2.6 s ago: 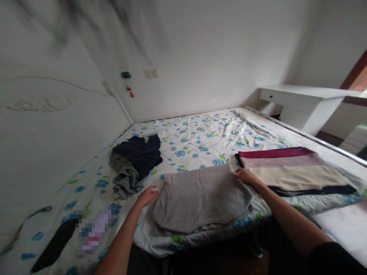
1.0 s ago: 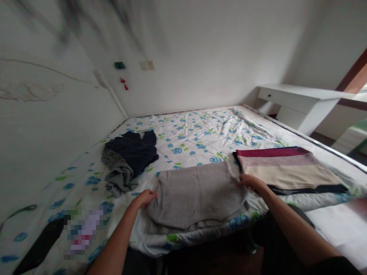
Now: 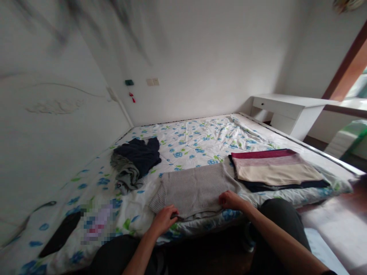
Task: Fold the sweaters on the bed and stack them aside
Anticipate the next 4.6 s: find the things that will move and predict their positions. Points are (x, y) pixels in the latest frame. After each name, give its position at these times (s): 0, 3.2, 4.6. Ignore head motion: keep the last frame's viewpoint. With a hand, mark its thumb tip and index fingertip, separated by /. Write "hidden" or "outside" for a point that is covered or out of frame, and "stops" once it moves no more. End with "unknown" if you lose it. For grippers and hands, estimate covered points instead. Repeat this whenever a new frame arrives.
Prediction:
left hand: (176, 220)/(179, 218) (164, 176)/(161, 178) (169, 177)/(167, 172)
right hand: (225, 207)/(220, 207) (221, 170)/(225, 167) (210, 169)/(212, 163)

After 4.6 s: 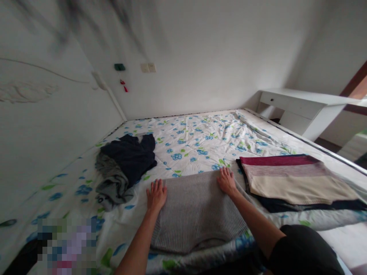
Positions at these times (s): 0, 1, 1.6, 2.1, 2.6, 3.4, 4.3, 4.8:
left hand: (166, 186)/(164, 179) (159, 191)/(156, 185) (186, 219)/(185, 204) (154, 225)/(148, 214) (184, 220)/(185, 205) (188, 187)/(188, 179) (156, 192)/(156, 186) (185, 243)/(190, 239)
right hand: (216, 177)/(217, 169) (222, 177)/(224, 171) (211, 210)/(209, 196) (233, 203)/(234, 191) (212, 212)/(211, 199) (196, 187)/(196, 178) (228, 184)/(228, 175) (237, 239)/(226, 232)

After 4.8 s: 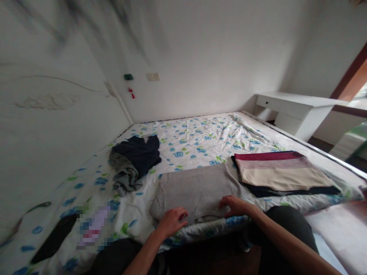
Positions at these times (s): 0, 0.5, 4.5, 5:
light gray ribbed sweater: (197, 192) (197, 191) (275, 171) (275, 171)
left hand: (184, 218)/(188, 216) (184, 224)/(189, 224) (207, 191)/(204, 187) (156, 188)/(154, 187)

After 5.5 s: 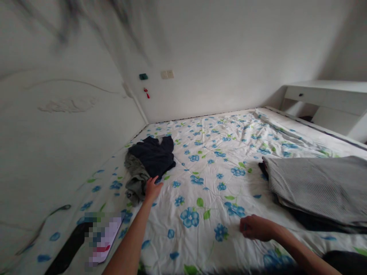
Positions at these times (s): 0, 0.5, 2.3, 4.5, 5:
navy cable-knit sweater: (155, 156) (156, 157) (198, 195) (192, 190) (171, 131)
right hand: (247, 236)/(241, 235) (246, 235)/(241, 233) (244, 181)/(245, 181) (267, 148)/(262, 146) unknown

